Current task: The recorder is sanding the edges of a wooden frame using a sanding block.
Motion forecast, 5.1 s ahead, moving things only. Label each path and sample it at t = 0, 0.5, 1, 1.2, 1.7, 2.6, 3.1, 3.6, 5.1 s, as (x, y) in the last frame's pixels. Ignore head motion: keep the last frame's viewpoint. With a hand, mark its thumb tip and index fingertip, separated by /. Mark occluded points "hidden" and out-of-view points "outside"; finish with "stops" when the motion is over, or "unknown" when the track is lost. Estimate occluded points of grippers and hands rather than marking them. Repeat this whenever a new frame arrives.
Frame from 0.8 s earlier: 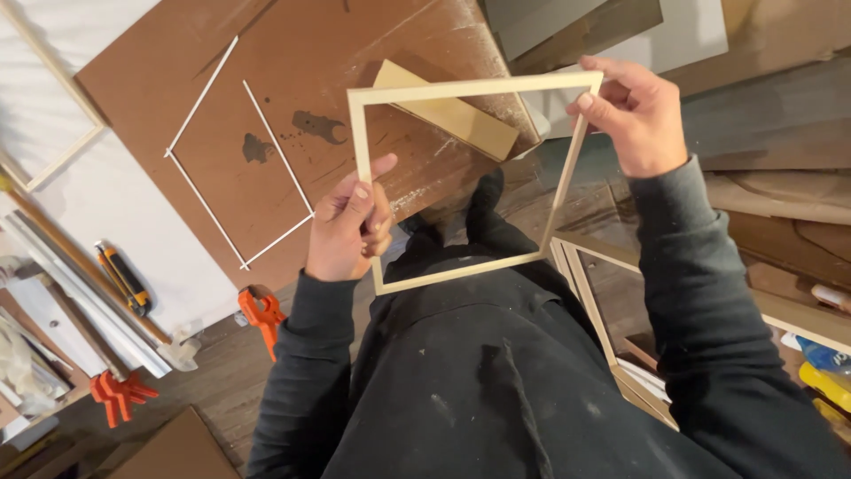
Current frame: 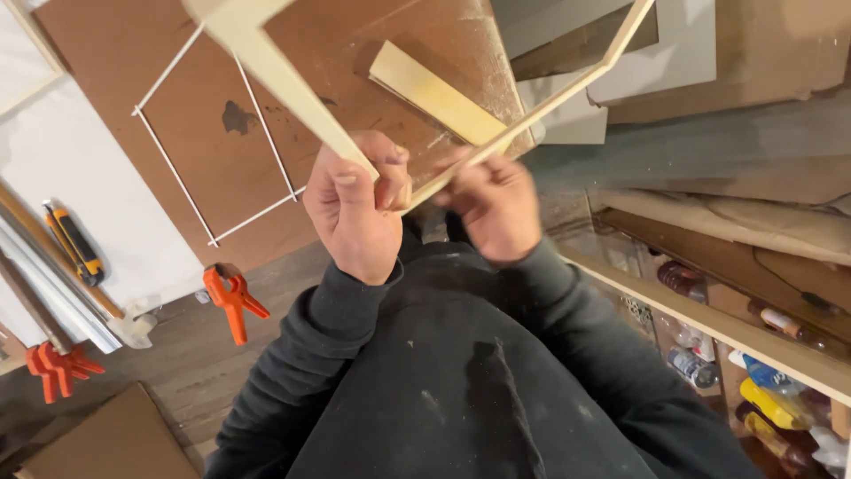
light wooden rectangular frame: (425, 67) (512, 153) (579, 197) (578, 192) (480, 93) (608, 206) (609, 183) (610, 184) (402, 105)
left hand: (332, 175)/(380, 165) (343, 231)/(370, 201) (425, 270)/(444, 216) (427, 267)/(446, 215) (142, 166)/(318, 21) (427, 254)/(453, 211) (463, 236)/(478, 199) (464, 237)/(480, 201) (253, 114)/(293, 106)
right hand: (476, 166)/(472, 159) (559, 108)/(542, 97) (555, 105)/(535, 92) (554, 106)/(535, 92) (523, 135)/(516, 128) (455, 178)/(442, 159) (456, 193)/(434, 168) (452, 193)/(434, 171) (524, 214)/(510, 199)

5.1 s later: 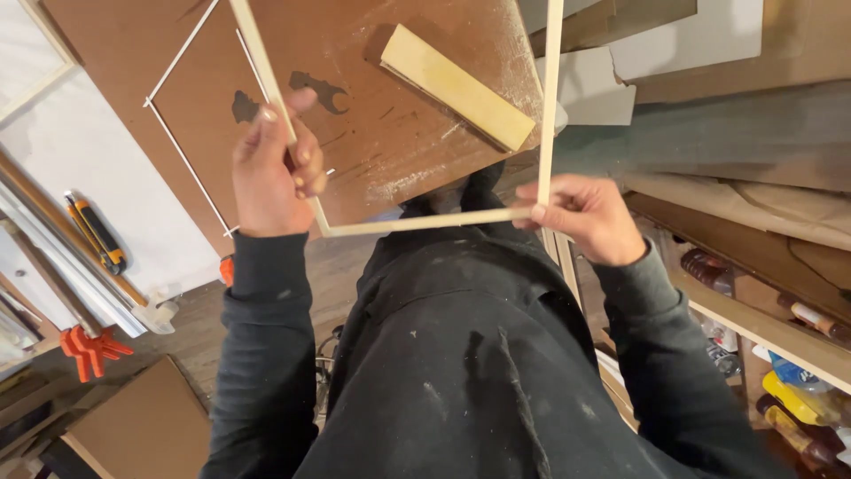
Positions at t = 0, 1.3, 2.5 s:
light wooden rectangular frame: (415, 96) (481, 128) (468, 167)
left hand: (263, 107)/(304, 99) (363, 164)/(378, 143) (270, 162)/(255, 133)
right hand: (540, 208)/(525, 192) (568, 195)/(556, 183) (599, 206)/(599, 182)

